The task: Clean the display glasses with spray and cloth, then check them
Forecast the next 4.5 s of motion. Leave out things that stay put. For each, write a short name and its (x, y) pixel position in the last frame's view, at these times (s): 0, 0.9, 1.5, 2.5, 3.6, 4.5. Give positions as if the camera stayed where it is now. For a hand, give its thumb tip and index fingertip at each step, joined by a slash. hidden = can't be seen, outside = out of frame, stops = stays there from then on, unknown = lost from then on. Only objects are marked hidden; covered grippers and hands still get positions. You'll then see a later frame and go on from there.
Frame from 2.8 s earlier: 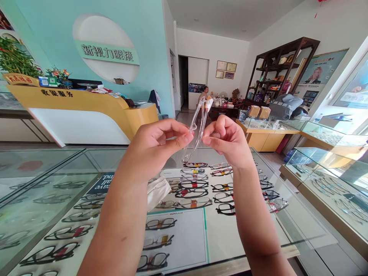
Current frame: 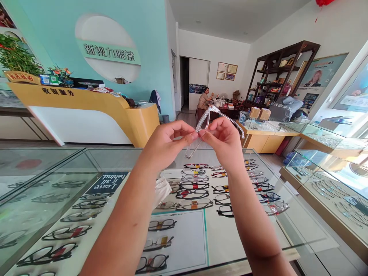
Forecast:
clear-framed eyeglasses: (202, 128) (184, 117) (197, 120) (211, 157) (182, 177) (191, 169)
small white spray bottle: hidden hidden hidden (146, 167) (161, 180) (172, 184)
left hand: (203, 135)/(195, 137) (181, 117)/(176, 121) (200, 130)/(192, 132) (156, 169)/(142, 159) (153, 162)/(165, 184) (177, 173)/(177, 187)
right hand: (198, 131)/(212, 132) (217, 124)/(225, 139) (189, 143)/(187, 133) (203, 172)/(195, 163) (182, 186)/(175, 187) (191, 177)/(185, 177)

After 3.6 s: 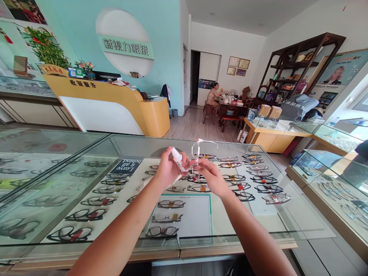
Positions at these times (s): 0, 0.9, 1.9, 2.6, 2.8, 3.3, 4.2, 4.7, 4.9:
clear-framed eyeglasses: (196, 159) (203, 153) (204, 154) (203, 154) (202, 155) (201, 155) (201, 156) (198, 159) (195, 161)
small white spray bottle: (178, 160) (188, 165) (163, 153) stops
beige cleaning cloth: (173, 180) (173, 180) (173, 180) (173, 180) (173, 180) (175, 175) (175, 174) (173, 162) (177, 162)
left hand: (173, 145)/(181, 164) (191, 156)/(190, 169) (167, 155)/(166, 153) (168, 158)/(167, 155) (168, 156)/(161, 148) (176, 167)/(178, 169) (174, 159)/(174, 161) (169, 145)/(167, 147) (174, 147)/(171, 150)
right hand: (196, 166)/(190, 167) (203, 159)/(198, 159) (204, 160)/(199, 158) (205, 159)/(199, 158) (205, 159)/(199, 159) (204, 160)/(198, 160) (203, 161)/(197, 160) (199, 164)/(193, 164) (196, 166)/(189, 168)

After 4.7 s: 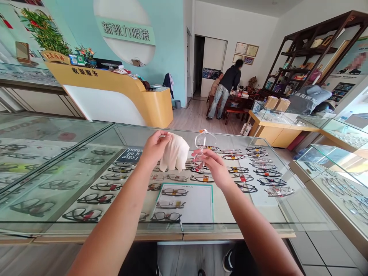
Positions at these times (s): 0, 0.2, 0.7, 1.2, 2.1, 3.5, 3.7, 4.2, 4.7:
clear-framed eyeglasses: (200, 150) (197, 151) (195, 154) (197, 155) (196, 157) (196, 162) stops
beige cleaning cloth: (175, 152) (179, 152) (185, 148) (189, 148) (199, 149) (197, 151) (198, 151) (199, 148) (199, 152)
left hand: (171, 135)/(169, 138) (176, 137)/(173, 140) (183, 140)/(179, 142) unknown
right hand: (202, 155)/(195, 155) (198, 157)/(191, 158) (196, 156)/(189, 160) (199, 153)/(193, 160) (196, 158)/(194, 168) (195, 160)/(190, 174) (195, 160)/(191, 174) (201, 157)/(196, 166) (196, 160)/(192, 173)

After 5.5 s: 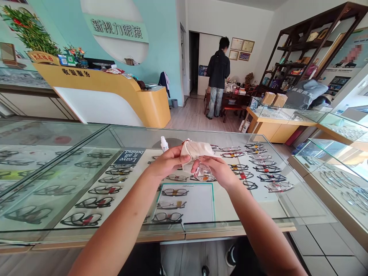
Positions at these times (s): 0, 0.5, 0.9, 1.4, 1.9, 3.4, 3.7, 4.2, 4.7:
left hand: (192, 157)/(197, 156) (196, 152)/(195, 155) (190, 147)/(191, 156) (196, 153)/(196, 155) (190, 145)/(194, 153) (190, 144)/(194, 155) (191, 147)/(194, 158) (193, 148)/(195, 157) (199, 154)/(196, 154)

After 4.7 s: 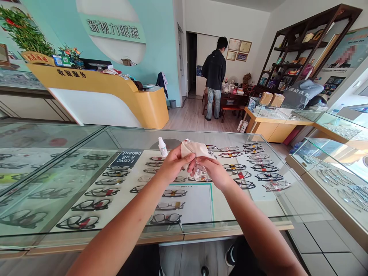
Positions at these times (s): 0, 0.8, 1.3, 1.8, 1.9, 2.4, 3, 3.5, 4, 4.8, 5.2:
clear-framed eyeglasses: (198, 164) (209, 145) (205, 145) (202, 147) (202, 147) (201, 148) (201, 149) (201, 149) (202, 149) (204, 145) (204, 145)
beige cleaning cloth: (194, 150) (193, 154) (200, 167) (195, 168) (195, 168) (193, 170) (193, 172) (192, 173) (193, 169) (195, 165) (197, 167)
left hand: (196, 154)/(193, 155) (183, 142)/(187, 148) (194, 154)/(196, 165) unknown
right hand: (194, 158)/(192, 171) (215, 147)/(204, 154) (209, 148)/(196, 153) (204, 151)/(190, 154) (203, 151)/(190, 154) (202, 153)/(189, 153) (201, 155)/(187, 155) (201, 155)/(186, 156) (202, 153)/(189, 155) (205, 149)/(195, 153) (204, 149)/(194, 152)

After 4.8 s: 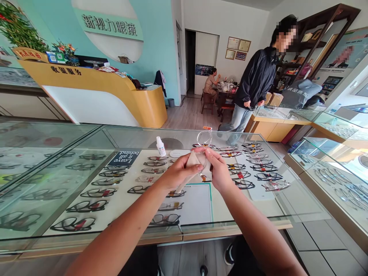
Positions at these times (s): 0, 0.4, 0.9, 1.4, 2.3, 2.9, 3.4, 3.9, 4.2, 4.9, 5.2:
left hand: (205, 166)/(204, 160) (205, 162)/(205, 154) (199, 154)/(201, 156) (197, 154)/(198, 164) (207, 165)/(206, 159) (198, 154)/(201, 157) (198, 155)/(200, 163) (201, 158)/(201, 163) (196, 153)/(200, 159) (194, 153)/(200, 156) (202, 158)/(203, 157)
right hand: (204, 149)/(194, 153) (203, 149)/(193, 152) (201, 152)/(187, 155) (204, 149)/(191, 153) (206, 148)/(196, 152) (200, 153)/(186, 155) (204, 149)/(194, 151) (202, 150)/(191, 153) (203, 150)/(192, 152) (201, 151)/(190, 153) (204, 149)/(194, 149)

